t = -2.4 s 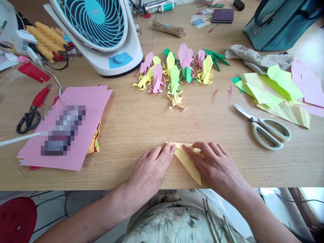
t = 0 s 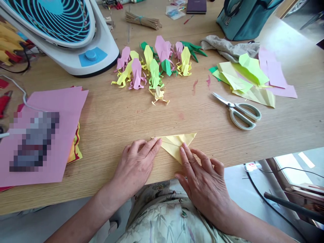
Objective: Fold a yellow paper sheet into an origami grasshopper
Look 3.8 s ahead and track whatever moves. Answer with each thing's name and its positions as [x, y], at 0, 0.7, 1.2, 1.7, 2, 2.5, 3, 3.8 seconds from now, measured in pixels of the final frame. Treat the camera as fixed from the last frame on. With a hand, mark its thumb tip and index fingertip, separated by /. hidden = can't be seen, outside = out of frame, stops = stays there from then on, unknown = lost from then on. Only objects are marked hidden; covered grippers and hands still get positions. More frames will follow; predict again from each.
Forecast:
folded yellow paper sheet: [175, 146] [173, 143] [174, 144] [179, 145] [179, 138] [177, 145] [174, 148] [183, 146]
left hand: [150, 157]/[161, 141] [160, 157]/[166, 144] [165, 158]/[171, 142] [168, 164]/[172, 142] [168, 165]/[171, 143] [167, 164]/[172, 142] [171, 167]/[173, 145] [187, 165]/[180, 146]
right hand: [177, 171]/[179, 148] [177, 167]/[176, 148] [179, 161]/[179, 143] [185, 161]/[187, 141] [171, 170]/[170, 145] [185, 157]/[186, 133] [174, 166]/[172, 139] [194, 150]/[195, 129]

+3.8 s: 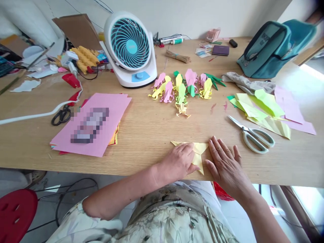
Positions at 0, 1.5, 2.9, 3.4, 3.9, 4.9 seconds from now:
folded yellow paper sheet: [197, 153] [195, 152] [192, 146] [196, 139] [189, 142] [194, 147]
left hand: [199, 170]/[194, 153] [185, 163]/[181, 141] [171, 146]/[172, 134] [192, 163]/[199, 146] [191, 166]/[196, 147] [176, 143]/[181, 143]
right hand: [207, 159]/[210, 140] [203, 160]/[212, 140] [201, 160]/[199, 151] [186, 160]/[187, 141] [191, 155]/[193, 138] [199, 154]/[202, 138]

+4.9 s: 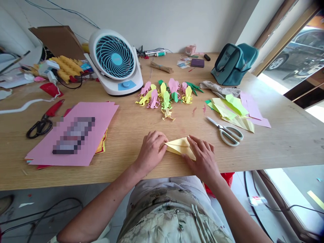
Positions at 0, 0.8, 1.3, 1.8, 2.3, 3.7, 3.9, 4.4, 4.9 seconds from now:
folded yellow paper sheet: [180, 146] [174, 141] [169, 143] [170, 143] [171, 145] [176, 143] [176, 139] [179, 143] [168, 140]
left hand: [164, 145]/[168, 144] [167, 142]/[171, 142] [164, 142]/[170, 143] [167, 141]/[170, 142] [168, 141]/[171, 143] [178, 152]/[178, 145] [177, 148]/[177, 146] [181, 157]/[180, 141] [181, 156]/[180, 140]
right hand: [185, 152]/[186, 138] [184, 164]/[177, 158] [183, 143]/[177, 142] [182, 147]/[179, 147] [182, 150]/[181, 151] [179, 151]/[177, 140] [179, 152]/[178, 139] [182, 146]/[183, 132] [174, 149]/[175, 133]

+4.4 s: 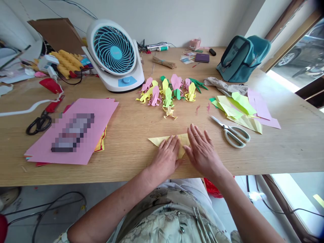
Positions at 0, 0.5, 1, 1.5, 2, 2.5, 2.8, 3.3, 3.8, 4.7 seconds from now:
folded yellow paper sheet: [181, 143] [169, 140] [177, 145] [174, 146] [183, 140] [182, 143] [159, 138] [162, 139] [175, 144] [177, 144]
left hand: [183, 158]/[181, 141] [183, 157]/[182, 140] [183, 160]/[182, 142] [168, 152]/[163, 136] [183, 149]/[182, 135] [186, 153]/[182, 134] [178, 147]/[181, 132] [180, 151]/[181, 133] [179, 153]/[177, 133] [171, 146]/[175, 140]
right hand: [183, 147]/[185, 131] [176, 149]/[177, 133] [185, 142]/[188, 128] [184, 142]/[188, 128] [185, 141]/[189, 128] [185, 139]/[191, 125] [175, 143]/[177, 129] [178, 142]/[180, 129] [179, 142]/[184, 128] [189, 134]/[191, 133]

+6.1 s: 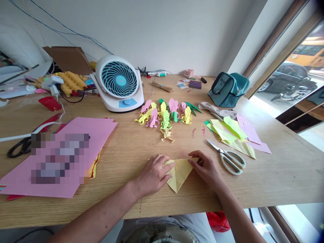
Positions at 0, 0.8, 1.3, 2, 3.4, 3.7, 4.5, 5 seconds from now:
left hand: [170, 175]/[175, 166] [170, 170]/[175, 164] [169, 167]/[174, 163] [168, 165]/[173, 161] [171, 171]/[175, 170] stops
right hand: [189, 159]/[188, 157] [188, 160]/[187, 153] [188, 161]/[186, 154] [189, 160]/[187, 153] [187, 160]/[189, 154] [188, 162]/[192, 147] [188, 168]/[184, 164] [185, 166]/[185, 154]

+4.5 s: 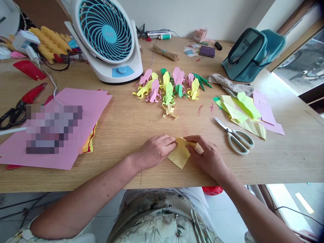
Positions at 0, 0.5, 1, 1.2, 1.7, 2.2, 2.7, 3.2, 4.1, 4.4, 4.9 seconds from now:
left hand: [171, 149]/[178, 147] [172, 149]/[177, 147] [172, 148]/[175, 146] [172, 148]/[177, 146] [171, 149]/[179, 143] [170, 150]/[177, 145] [168, 149]/[177, 145] [167, 147]/[176, 144] [167, 145]/[176, 143] [165, 146]/[177, 145] [170, 147]/[176, 144]
right hand: [191, 147]/[187, 142] [187, 144]/[188, 132] [188, 147]/[182, 144] [189, 149]/[180, 145] [186, 148]/[178, 146] [186, 146]/[178, 142] [184, 146]/[179, 142] [184, 145]/[179, 142] [188, 142]/[185, 138] [193, 139]/[194, 130] [192, 140]/[194, 129]

